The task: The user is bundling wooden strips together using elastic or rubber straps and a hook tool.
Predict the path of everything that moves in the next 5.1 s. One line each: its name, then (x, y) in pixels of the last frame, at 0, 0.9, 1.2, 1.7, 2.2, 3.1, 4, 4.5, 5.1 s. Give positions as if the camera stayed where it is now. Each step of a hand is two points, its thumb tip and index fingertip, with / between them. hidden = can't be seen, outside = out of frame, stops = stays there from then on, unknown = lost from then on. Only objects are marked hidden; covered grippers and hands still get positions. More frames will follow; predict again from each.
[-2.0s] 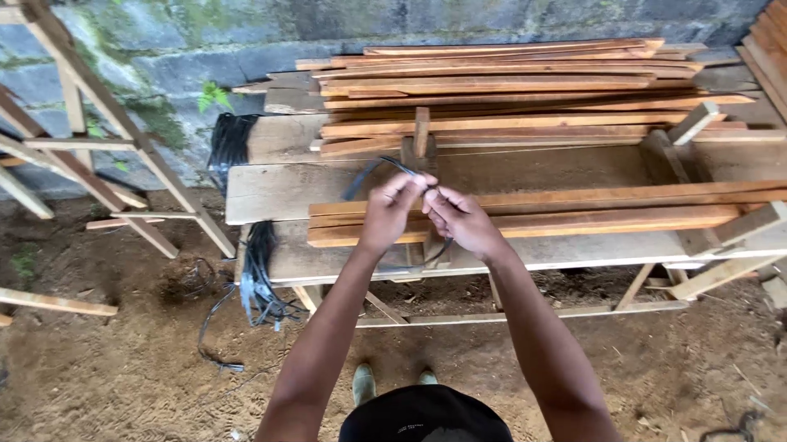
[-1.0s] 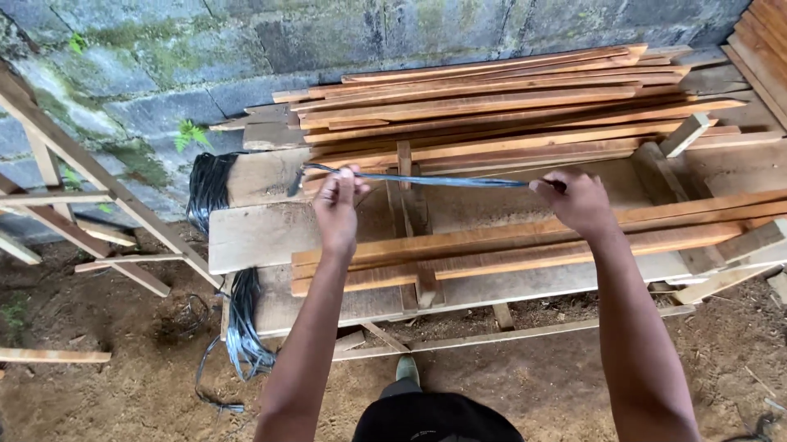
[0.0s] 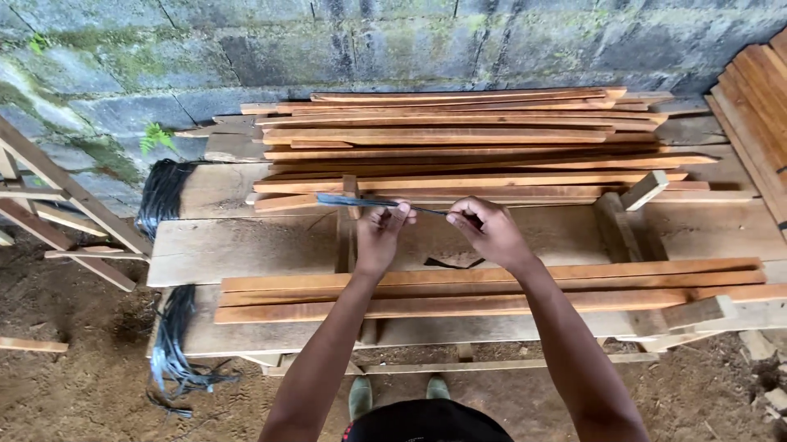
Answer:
black plastic strap: (433, 211) (454, 212) (440, 215) (429, 209) (433, 205) (412, 214) (433, 227) (421, 267) (409, 276)
left hand: (405, 208)/(408, 205) (428, 220)/(423, 204) (422, 207)/(431, 207) (335, 198)/(345, 197) (325, 196)/(335, 195) (385, 211)/(392, 211) (427, 305)/(431, 305) (399, 333)/(394, 316) (405, 325)/(399, 326)
right hand: (452, 222)/(452, 221) (473, 215)/(469, 216) (461, 228)/(457, 231) (512, 217)/(505, 218) (526, 215)/(521, 214) (434, 221)/(434, 215) (443, 224)/(441, 220) (422, 267)/(417, 267) (408, 277)/(407, 277)

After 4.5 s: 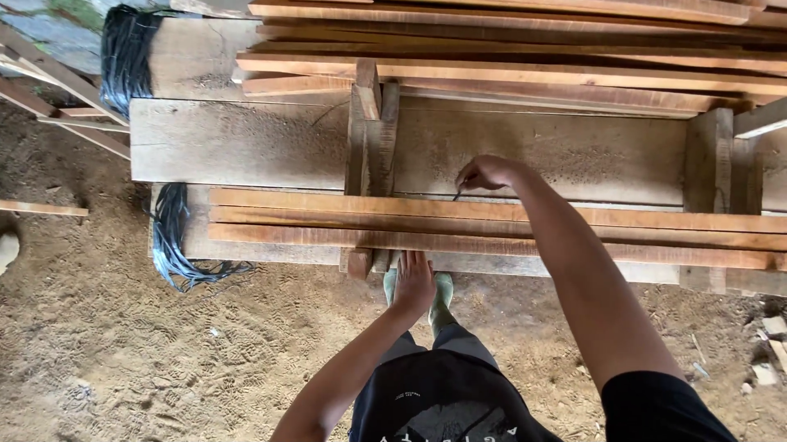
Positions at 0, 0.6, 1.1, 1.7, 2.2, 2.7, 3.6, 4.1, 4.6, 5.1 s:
black plastic strap: (459, 192) (442, 199) (450, 200) (446, 217) (435, 233) (435, 193) (442, 173) (440, 177) (443, 191) (441, 189)
left hand: (426, 265)/(423, 245) (432, 253)/(426, 251) (420, 259)/(424, 274) (427, 267)/(440, 270) (406, 213)/(413, 234) (429, 198)/(440, 198) (439, 175)/(439, 170) (439, 178)/(434, 172) (434, 178)/(440, 187) (442, 192)/(430, 207)
right hand: (461, 192)/(454, 190) (441, 201)/(441, 200) (450, 197)/(450, 196) (458, 199)/(449, 207) (446, 210)/(437, 192) (438, 154)/(445, 173) (443, 173)/(443, 167) (444, 163)/(445, 171) (447, 172)/(448, 166) (445, 179)/(445, 173)

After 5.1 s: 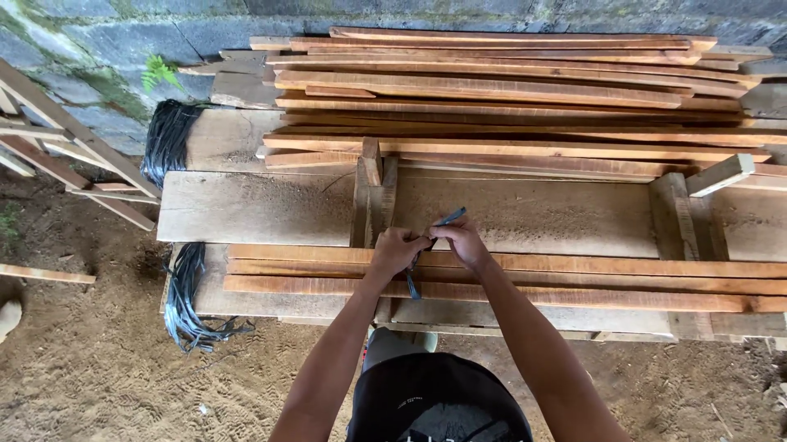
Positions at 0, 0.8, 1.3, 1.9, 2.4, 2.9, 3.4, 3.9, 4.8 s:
black plastic strap: (427, 239) (419, 225) (423, 230) (421, 233) (422, 237) (426, 233) (423, 236) (422, 234) (424, 253)
left hand: (428, 242)/(418, 255) (411, 222)/(413, 225) (410, 223)/(413, 227) (416, 222)/(410, 234) (412, 227)/(405, 223) (418, 228)/(417, 228) (415, 227)/(416, 225) (412, 220)/(412, 222) (422, 270)/(421, 275)
right hand: (431, 231)/(430, 226) (424, 220)/(424, 221) (431, 205)/(429, 213) (422, 220)/(426, 220) (429, 216)/(427, 219) (427, 225)/(427, 223) stops

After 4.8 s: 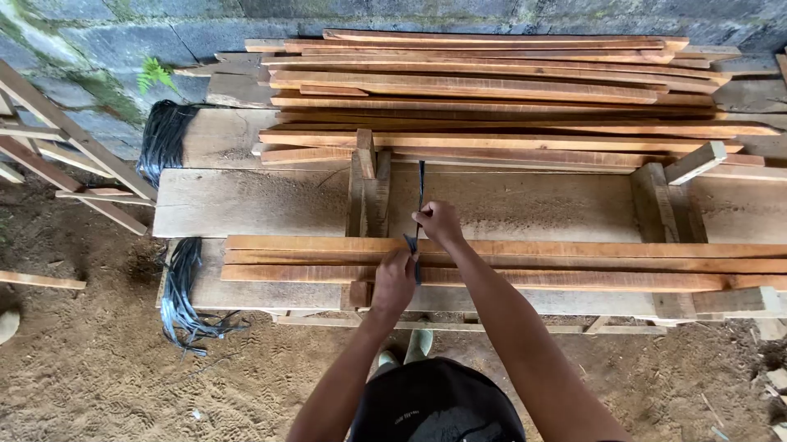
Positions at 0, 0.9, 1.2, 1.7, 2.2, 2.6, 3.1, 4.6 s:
left hand: (414, 256)/(413, 261) (396, 232)/(406, 247) (398, 232)/(407, 251) (405, 244)/(416, 257) (400, 217)/(410, 233) (398, 239)/(407, 260) stops
right hand: (417, 213)/(421, 215) (423, 189)/(421, 197) (422, 188)/(421, 199) (403, 203)/(402, 215) (401, 200)/(407, 213) (404, 199)/(401, 213) (396, 206)/(399, 223) (402, 209)/(403, 224)

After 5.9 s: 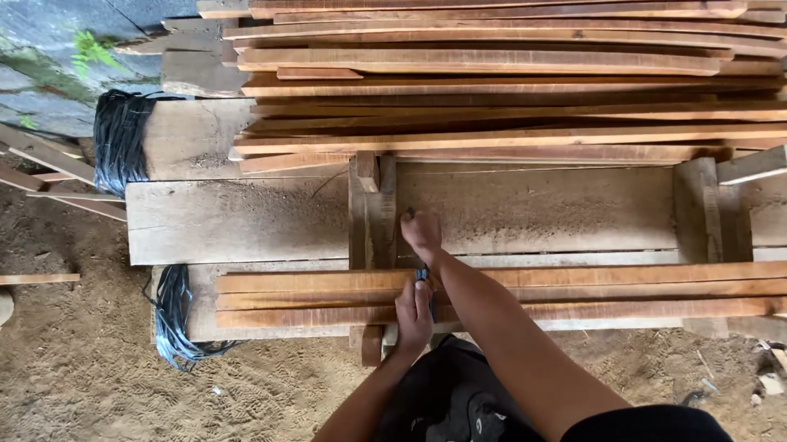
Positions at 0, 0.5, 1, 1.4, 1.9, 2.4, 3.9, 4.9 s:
left hand: (415, 282)/(430, 298) (416, 275)/(429, 296) (408, 286)/(427, 298) (406, 280)/(426, 294) (410, 278)/(426, 292) (418, 244)/(419, 255) (423, 252)/(419, 256) (432, 261)/(417, 257)
right hand: (403, 218)/(410, 228) (411, 210)/(414, 231) (409, 214)/(411, 233) (405, 217)/(408, 234) (417, 205)/(417, 224) (460, 259)/(466, 280) (438, 289)/(435, 295) (458, 257)/(447, 264)

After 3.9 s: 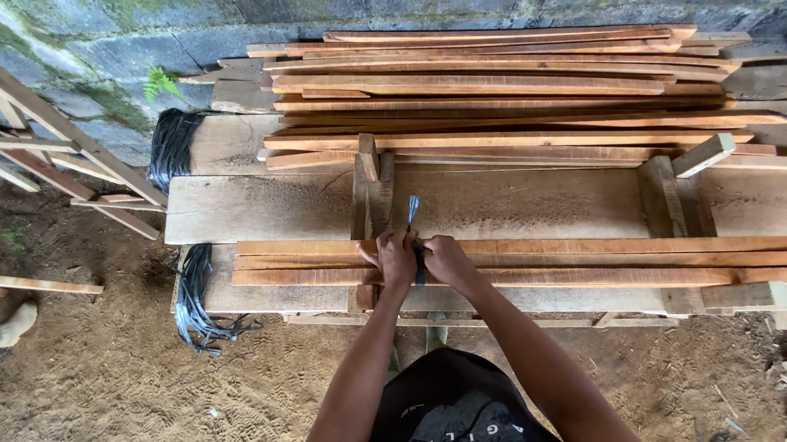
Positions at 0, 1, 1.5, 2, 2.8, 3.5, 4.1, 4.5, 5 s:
left hand: (413, 231)/(411, 236) (419, 231)/(407, 231) (418, 233)/(414, 233) (414, 237)/(411, 237) (413, 241)/(398, 235) (405, 248)/(398, 240) (409, 248)/(400, 241) stops
right hand: (423, 253)/(422, 260) (434, 209)/(426, 218) (385, 196)/(386, 201) (417, 239)/(414, 232) (419, 236)/(415, 236) (417, 244)/(408, 233) stops

